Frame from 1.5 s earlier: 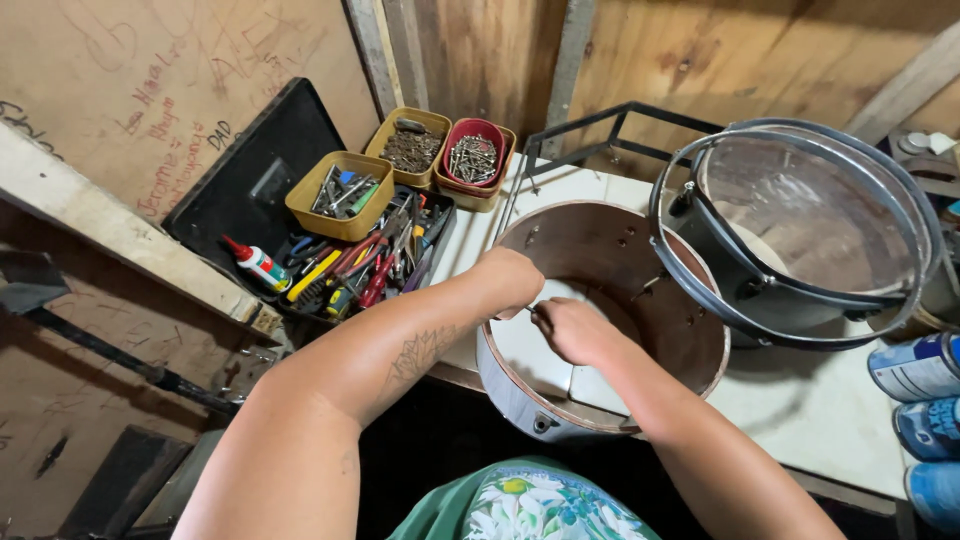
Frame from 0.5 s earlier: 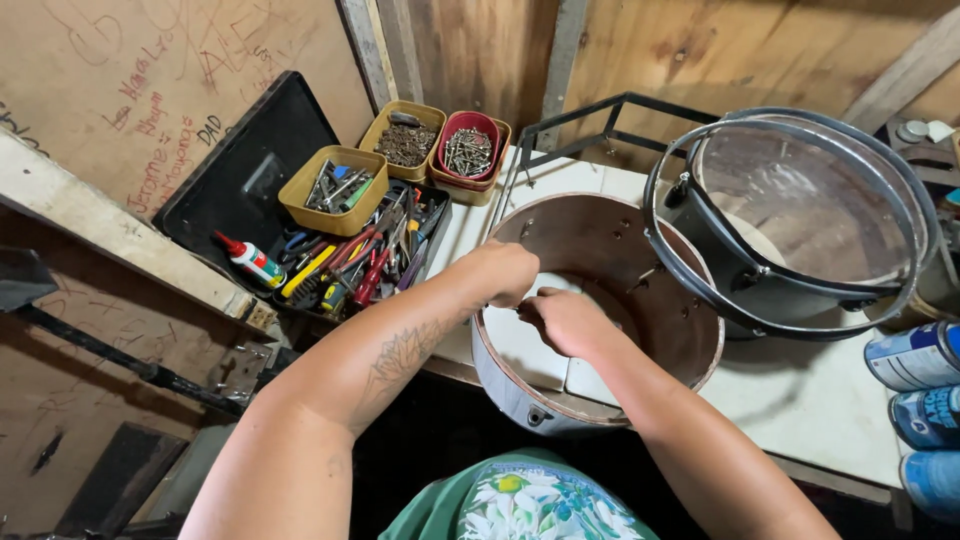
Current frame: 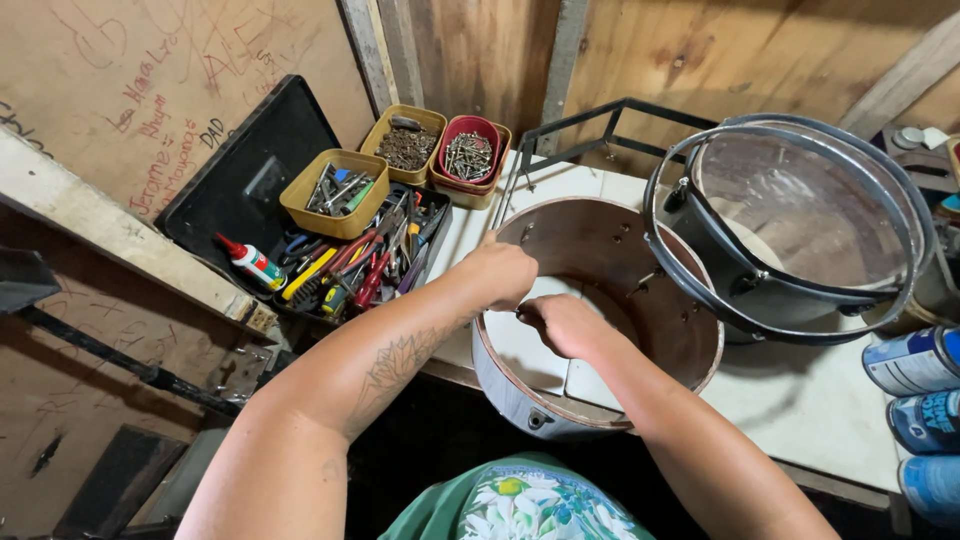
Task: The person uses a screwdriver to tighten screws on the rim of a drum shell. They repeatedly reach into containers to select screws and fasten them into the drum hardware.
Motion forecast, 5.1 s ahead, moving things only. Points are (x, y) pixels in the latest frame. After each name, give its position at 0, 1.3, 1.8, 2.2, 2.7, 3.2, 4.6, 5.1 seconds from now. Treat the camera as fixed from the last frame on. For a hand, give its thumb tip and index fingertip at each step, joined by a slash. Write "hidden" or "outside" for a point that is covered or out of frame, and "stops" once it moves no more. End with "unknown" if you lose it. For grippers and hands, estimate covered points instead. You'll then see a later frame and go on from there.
red-handled screwdriver: (533, 314) (593, 315) (602, 324) (558, 289) (549, 303) stops
left hand: (509, 291)/(514, 291) (495, 294)/(503, 293) (505, 302)/(513, 299) (503, 308)/(506, 303) (525, 299)/(517, 301) (516, 295)/(507, 299) (511, 298)/(503, 304) (521, 309)/(509, 314)
right hand: (526, 314)/(529, 322) (526, 304)/(527, 310) (532, 308)/(523, 304) (539, 300)/(555, 295) (539, 315)/(549, 317) stops

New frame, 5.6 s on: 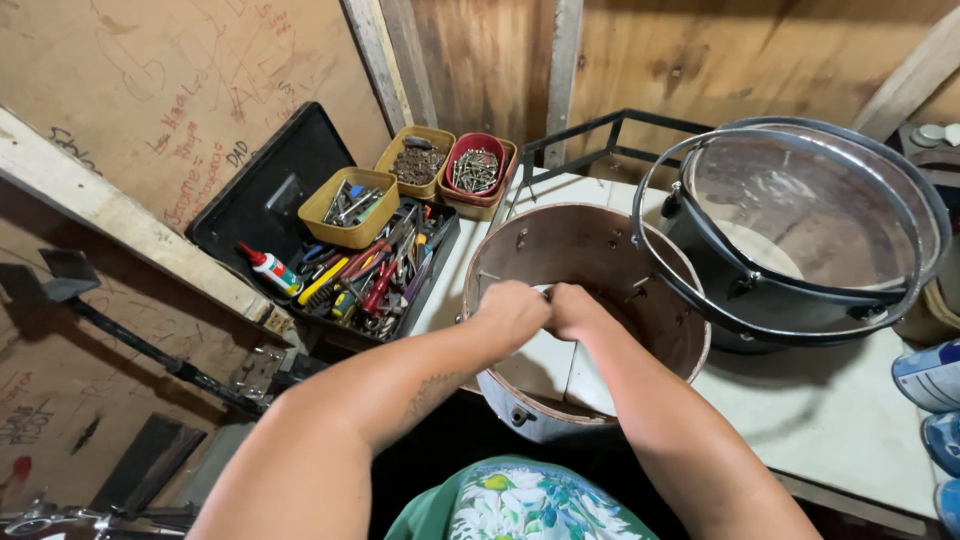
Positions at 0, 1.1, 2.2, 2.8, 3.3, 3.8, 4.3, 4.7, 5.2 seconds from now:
red-handled screwdriver: (549, 297) (536, 325) (506, 303) (478, 260) (516, 240) (544, 219) (545, 226) stops
small silver screw: hidden (503, 280) (478, 270) (458, 232) (512, 224) (522, 215) (525, 220) stops
black drum lug: hidden (469, 284) (444, 281) (424, 261) (374, 139) hidden hidden hidden hidden
left hand: (533, 308)/(528, 316) (497, 283)/(498, 269) (478, 282)/(469, 276) (451, 256)/(455, 239) (377, 138)/(389, 132) (397, 145)/(402, 145) (411, 112)/(406, 135) (407, 110)/(402, 128) (414, 146)/(417, 149)
right hand: (541, 310)/(546, 310) (502, 287)/(505, 272) (482, 279)/(481, 266) (456, 239)/(456, 234) (510, 225)/(513, 223) (520, 215)/(525, 217) (526, 220)/(525, 223) stops

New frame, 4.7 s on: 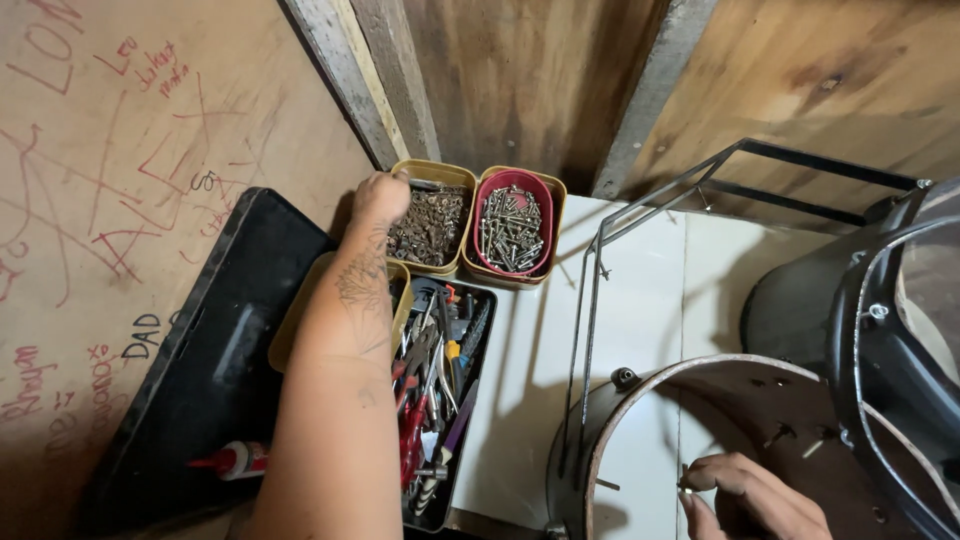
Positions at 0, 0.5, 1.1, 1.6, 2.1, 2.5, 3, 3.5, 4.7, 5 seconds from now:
red-handled screwdriver: (735, 513) (731, 511) (728, 513) (723, 512) (722, 512) (721, 513) (717, 511) (714, 509) (718, 513) (729, 515)
small silver screw: (684, 482) (680, 482) (677, 487) (673, 487) (673, 485) (671, 486) (668, 485) (666, 483) (665, 484) (670, 472)
left hand: (402, 168)/(395, 188) (416, 214)/(418, 210) (420, 222)/(448, 203) (411, 227)/(423, 226) (420, 231)/(415, 227) (444, 247)/(440, 236) (424, 225)/(431, 216) (445, 230)/(445, 223) (430, 207)/(429, 207) (463, 209)/(462, 200)
right hand: (686, 480)/(686, 491) (681, 476)/(685, 488) (679, 483)/(680, 498) (674, 481)/(675, 493) (669, 486)/(680, 492) (671, 485)/(678, 494) (668, 482)/(672, 493) (660, 485)/(669, 490) (661, 487)/(671, 488) (667, 475)/(672, 472)

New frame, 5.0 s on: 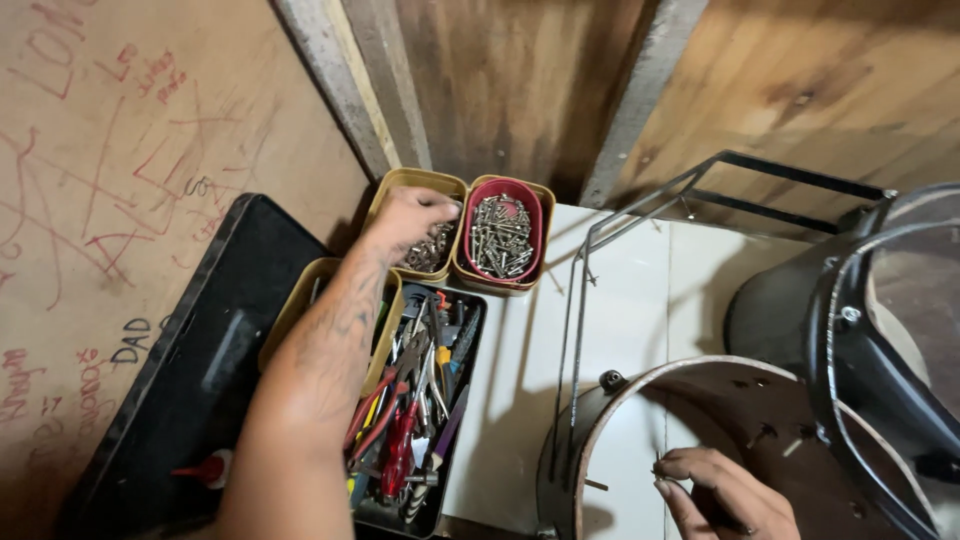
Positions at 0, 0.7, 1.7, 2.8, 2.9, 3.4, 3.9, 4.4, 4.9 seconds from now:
red-handled screwdriver: (714, 510) outside outside outside outside outside outside outside outside
small silver screw: (657, 469) (693, 482) (666, 482) outside outside outside outside outside (599, 501)
black drum lug: hidden hidden (622, 471) outside outside outside outside outside outside
small metal washer: (454, 208) (678, 455) (676, 496) outside outside outside outside outside (578, 508)
left hand: (455, 216)/(454, 207) (675, 458)/(673, 455) (681, 513)/(684, 480) outside outside outside outside outside/(605, 536) (570, 517)/(577, 500)
right hand: (654, 472)/(659, 470) (704, 495)/(700, 481) (672, 474)/(672, 456) outside outside outside outside outside (622, 503)/(612, 488)

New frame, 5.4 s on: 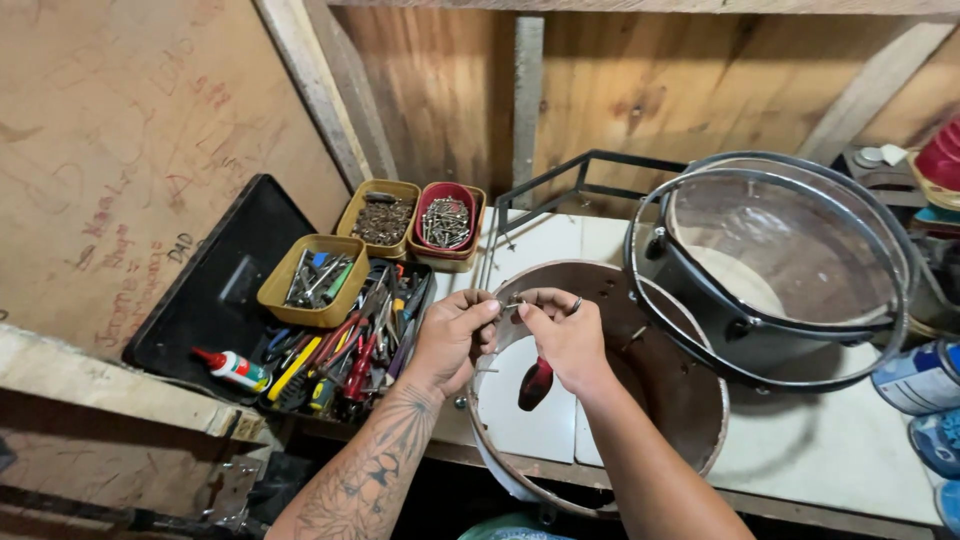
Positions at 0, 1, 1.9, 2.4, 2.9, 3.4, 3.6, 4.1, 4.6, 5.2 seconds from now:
red-handled screwdriver: (540, 375) (538, 372) (532, 380) (530, 374) (530, 379) (530, 381) (532, 380) (528, 394) (551, 421) (542, 430)
small silver screw: (511, 306) (513, 306) (491, 333) (488, 333) (486, 332) (487, 330) (484, 329) (473, 347) (495, 364) (483, 384)
black drum lug: (478, 339) (474, 323) hidden hidden hidden (447, 335) (441, 337) (457, 357) (472, 376) (415, 429)
small metal washer: (498, 306) (510, 307) (490, 333) (487, 333) (485, 332) (486, 330) (481, 329) (472, 347) hidden hidden
left hand: (497, 306)/(494, 302) (505, 314)/(498, 308) (489, 333)/(485, 322) (486, 330)/(483, 322) (483, 332)/(483, 322) (480, 338)/(480, 325) (475, 342)/(468, 327) (468, 359)/(467, 348) (493, 376)/(496, 359) (435, 425)/(429, 413)
right hand: (525, 306)/(519, 298) (520, 310)/(516, 300) (493, 339)/(490, 319) (486, 341)/(488, 325) (495, 343)/(491, 320) (492, 339)/(491, 323) (497, 337)/(496, 322) (488, 346)/(484, 335) (496, 368)/(500, 356) (486, 382)/(491, 382)

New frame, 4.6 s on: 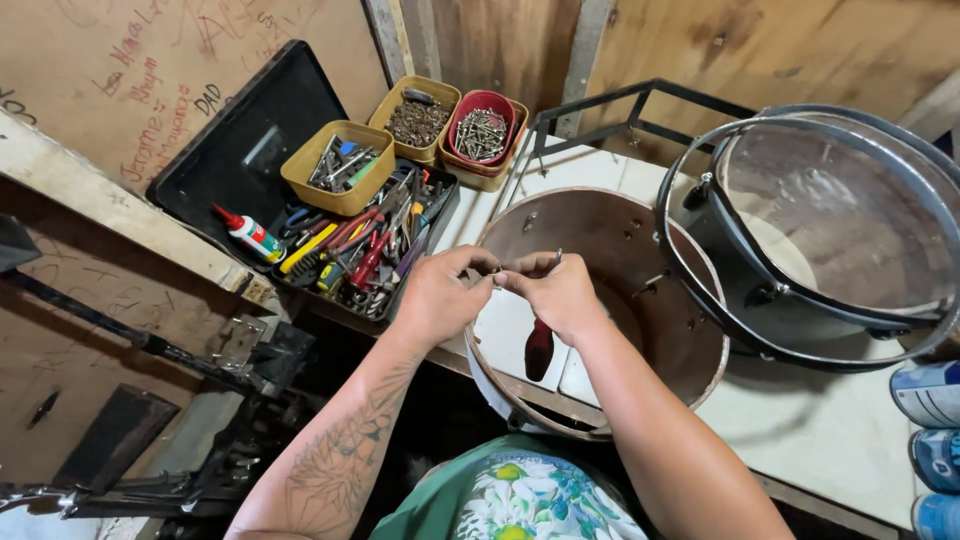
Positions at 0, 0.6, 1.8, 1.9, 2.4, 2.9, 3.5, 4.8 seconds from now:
red-handled screwdriver: (540, 339) (531, 350) (532, 351) (532, 352) (529, 355) (527, 358) (526, 362) (526, 369)
small silver screw: (497, 273) (483, 296) stops
black drum lug: (470, 276) (409, 322) (431, 318) (430, 319) (450, 313) (450, 331) stops
left hand: (491, 280)/(497, 264) (428, 323)/(426, 311) (446, 318)/(445, 307) (447, 319)/(446, 308) (475, 309)/(458, 300) (474, 329)/(454, 315) stops
right hand: (497, 277)/(503, 267) (486, 294)/(492, 295) (481, 301)/(487, 303) (482, 301)/(488, 301) (482, 303)/(484, 298) (483, 308)/(481, 299) (486, 301)/(482, 301) (485, 296)/(486, 319)

